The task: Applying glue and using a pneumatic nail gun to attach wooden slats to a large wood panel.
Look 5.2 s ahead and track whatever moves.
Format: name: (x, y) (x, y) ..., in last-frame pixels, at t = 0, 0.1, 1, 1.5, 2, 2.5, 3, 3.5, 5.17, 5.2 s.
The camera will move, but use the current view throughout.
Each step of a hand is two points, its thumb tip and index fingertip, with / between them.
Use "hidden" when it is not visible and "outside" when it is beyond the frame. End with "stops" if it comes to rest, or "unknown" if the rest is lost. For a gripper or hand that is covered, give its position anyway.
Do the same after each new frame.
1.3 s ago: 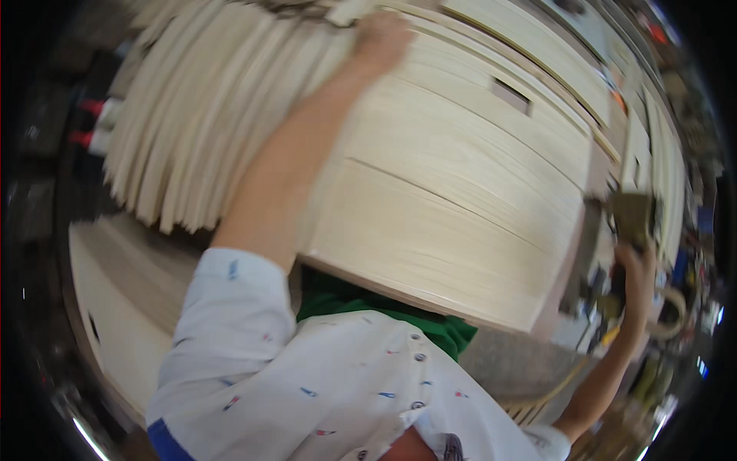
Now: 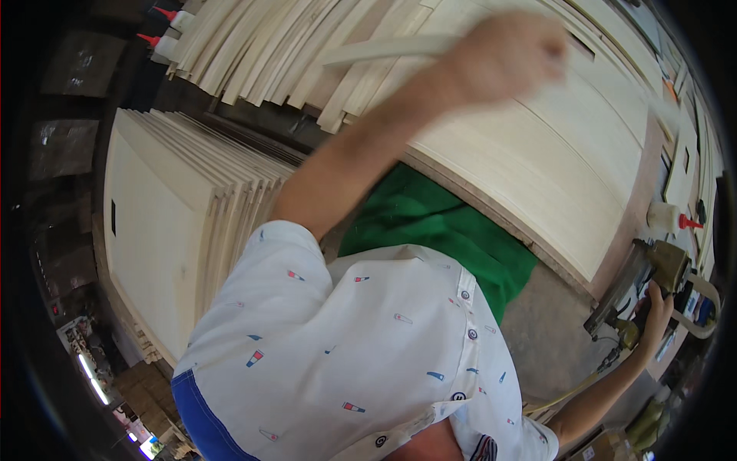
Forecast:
olive-green pneumatic nail gun: (654, 280) (653, 276) (655, 269) (648, 274) (648, 292) (637, 319) (614, 319) (619, 329) (468, 166) (475, 168)
thin pale wooden slat: (524, 55) (510, 139) (492, 179) (514, 201) (527, 212) (516, 201) (512, 196) (489, 180) (504, 191) (504, 191)
left hand: (537, 59)/(543, 48) (560, 168)/(576, 160) (533, 233)/(545, 225) (514, 222)/(535, 215) (555, 248)/(573, 243) (560, 248)/(570, 245) (561, 249)/(570, 248) (551, 240)/(557, 235) (387, 127)/(396, 112) (388, 128)/(397, 111)
right hand: (656, 279)/(652, 288) (657, 276)/(653, 284) (658, 274)/(654, 282) (650, 268)/(647, 275) (654, 273)/(656, 274) (642, 313)/(638, 317) (606, 323)/(606, 326) (614, 335)/(617, 331) (476, 185)/(493, 174) (484, 190)/(500, 181)

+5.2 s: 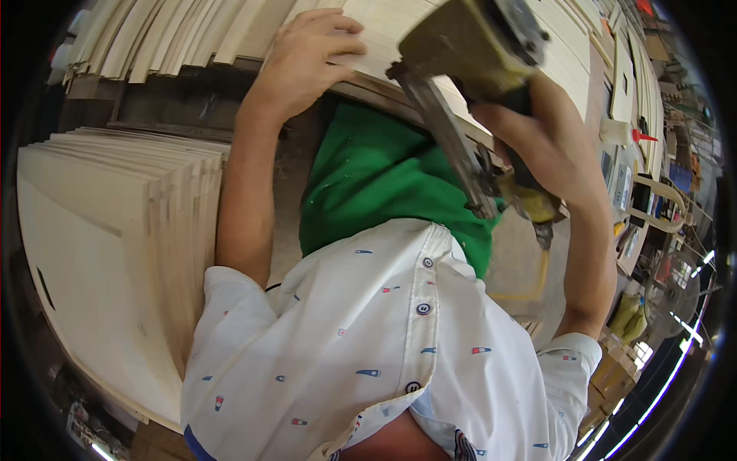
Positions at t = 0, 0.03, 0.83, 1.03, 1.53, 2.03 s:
olive-green pneumatic nail gun: (484, 92) (493, 95) (618, 192) (616, 198) (599, 189) (597, 189)
left hand: (347, 66)/(356, 48) (348, 66)/(358, 48) (324, 71)/(340, 45) (328, 64)/(330, 47) outside outside
right hand: (487, 113)/(493, 103) (496, 118)/(502, 110) (606, 209)/(606, 205) (613, 203)/(610, 205) (601, 196)/(595, 199) (608, 208)/(611, 204)

